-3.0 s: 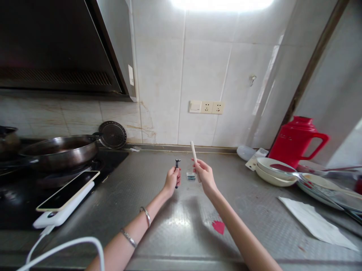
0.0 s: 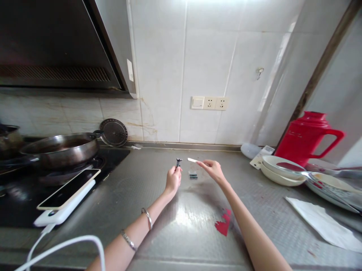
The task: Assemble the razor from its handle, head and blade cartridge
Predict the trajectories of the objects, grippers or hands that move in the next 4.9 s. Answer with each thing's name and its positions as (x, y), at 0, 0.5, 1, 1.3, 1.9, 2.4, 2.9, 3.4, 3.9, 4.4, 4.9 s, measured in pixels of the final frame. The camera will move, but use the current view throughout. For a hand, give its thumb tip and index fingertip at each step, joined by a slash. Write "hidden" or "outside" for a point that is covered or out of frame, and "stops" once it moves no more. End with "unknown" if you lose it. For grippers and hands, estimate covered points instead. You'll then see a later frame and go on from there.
white toothbrush: hidden (198, 163) (201, 163) (194, 163) (190, 179) (188, 187) stops
green and black blade cartridge: (193, 175) (193, 175) (193, 175) (193, 175) (193, 175) (193, 175) (193, 175) (193, 175) (193, 174) (191, 168) (190, 167)

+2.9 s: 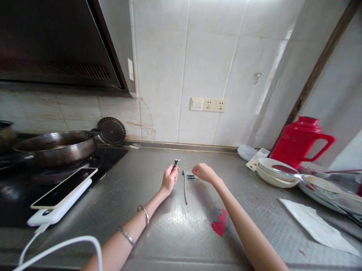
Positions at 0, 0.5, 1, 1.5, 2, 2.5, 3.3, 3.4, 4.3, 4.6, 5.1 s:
black and silver razor handle: (175, 166) (175, 167) (175, 167) (175, 167) (175, 167) (174, 167) (181, 171) stops
green and black blade cartridge: (191, 175) (191, 175) (190, 175) (189, 169) (188, 168) (185, 164) stops
left hand: (178, 167)/(178, 171) (179, 167)/(179, 171) (179, 168)/(179, 171) (179, 168)/(179, 172) (179, 168)/(179, 172) (175, 167)/(178, 170) (186, 173)/(183, 174) stops
right hand: (196, 172)/(193, 174) (193, 175)/(190, 177) (193, 174)/(192, 177) (192, 169)/(190, 172) (189, 169)/(188, 171) (189, 165)/(185, 165) (188, 163)/(183, 162) (188, 163)/(183, 162) (187, 163)/(182, 163) (187, 164)/(182, 164) (187, 164)/(182, 167)

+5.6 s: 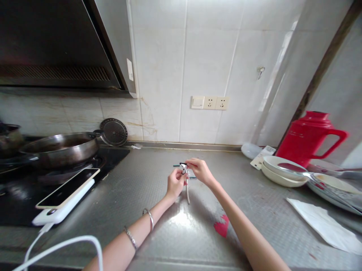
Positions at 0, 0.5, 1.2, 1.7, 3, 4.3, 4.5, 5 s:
black and silver razor handle: (183, 172) (182, 171) (175, 170) (176, 174) (180, 182) stops
green and black blade cartridge: (183, 163) (184, 162) (172, 155) (178, 159) (179, 172) stops
green and black blade cartridge: (176, 166) (176, 166) (176, 166) (176, 166) (176, 166) (177, 165) (179, 164) (183, 169)
left hand: (188, 173)/(184, 175) (188, 172)/(185, 173) (175, 161)/(178, 164) (178, 164)/(182, 170) (172, 164)/(175, 165) (174, 165)/(175, 168) (175, 164)/(178, 165) (179, 169)/(182, 170)
right hand: (188, 163)/(184, 168) (189, 163)/(184, 163) (184, 167)/(186, 173) (175, 176)/(178, 183) (183, 174)/(185, 182) (198, 162)/(197, 172) (195, 162)/(195, 168) (187, 170)/(186, 168)

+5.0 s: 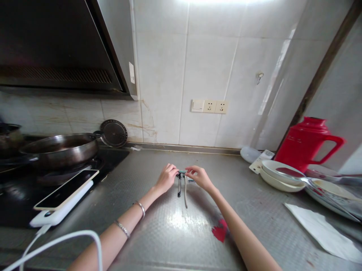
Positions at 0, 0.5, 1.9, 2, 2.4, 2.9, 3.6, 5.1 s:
black and silver razor handle: (179, 186) (179, 186) (179, 186) (180, 186) (180, 183) (180, 179) (182, 173) hidden
white toothbrush: (185, 191) (185, 191) (185, 191) (185, 191) (185, 191) (185, 191) (185, 191) (191, 184)
green and black blade cartridge: (179, 175) (179, 175) (179, 175) (179, 174) (179, 173) (178, 169) (181, 163) hidden
green and black blade cartridge: (182, 172) (183, 173) (192, 178) stops
left hand: (178, 172)/(181, 173) (179, 174)/(180, 172) (180, 181)/(177, 185) (182, 182)/(177, 187) (182, 188)/(178, 191) (180, 183)/(177, 186) (183, 179)/(180, 182) (190, 185)/(188, 189)
right hand: (186, 173)/(185, 171) (188, 173)/(187, 173) (197, 175)/(196, 176) (197, 174)/(196, 176) (197, 173)/(197, 178) (195, 171)/(193, 174) (181, 173)/(183, 172) (212, 176)/(212, 174)

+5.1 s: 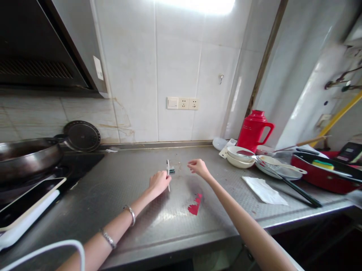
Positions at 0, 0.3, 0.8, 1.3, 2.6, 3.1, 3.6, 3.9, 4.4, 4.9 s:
white toothbrush: (169, 175) (175, 175) (193, 168) (213, 172) hidden (211, 174) stops
green and black blade cartridge: (172, 170) (172, 170) (171, 170) (171, 170) (179, 173) (197, 165) (217, 168) stops
clear plastic cartridge case: (172, 171) (172, 171) (172, 171) (170, 170) (179, 172) (196, 164) (217, 169) stops
left hand: (169, 176)/(167, 180) (175, 177)/(173, 178) (173, 174)/(172, 172) (168, 174)/(166, 165) (178, 178)/(179, 165) (175, 170)/(174, 163) (170, 169)/(171, 166) (167, 168)/(168, 166) (160, 170)/(162, 168) (139, 173)/(140, 171)
right hand: (188, 166)/(188, 164) (171, 169)/(174, 166) (191, 164)/(190, 165) (211, 168)/(211, 168) (185, 181)/(178, 167) (201, 170)/(196, 162) (222, 172)/(215, 165) (221, 172)/(213, 164) (219, 173)/(211, 165) (200, 162)/(197, 159)

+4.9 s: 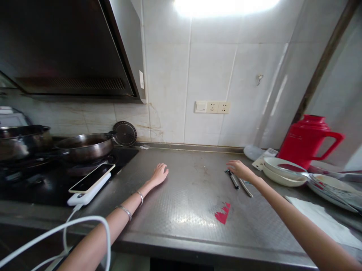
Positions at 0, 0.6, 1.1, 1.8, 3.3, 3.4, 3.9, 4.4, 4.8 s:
black and silver razor handle: (234, 181) (234, 181) (234, 181) (234, 181) (222, 167) (215, 165) (198, 167) (185, 176) (185, 178)
green and black blade cartridge: (227, 172) (227, 172) (227, 172) (227, 172) (216, 159) (210, 156) (193, 159) hidden hidden
left hand: (167, 169)/(167, 168) (160, 172)/(160, 169) (160, 172)/(159, 169) (159, 173)/(160, 170) (176, 164)/(177, 165) (188, 163)/(188, 166) (201, 165)/(198, 173) (184, 169)/(184, 171) (186, 172)/(184, 173)
right hand: (228, 168)/(225, 166) (212, 176)/(211, 177) (214, 177)/(211, 178) (214, 178)/(211, 176) (223, 171)/(222, 172) (217, 168)/(216, 168) (200, 172)/(199, 172) (199, 175)/(197, 177) (197, 175)/(197, 181)

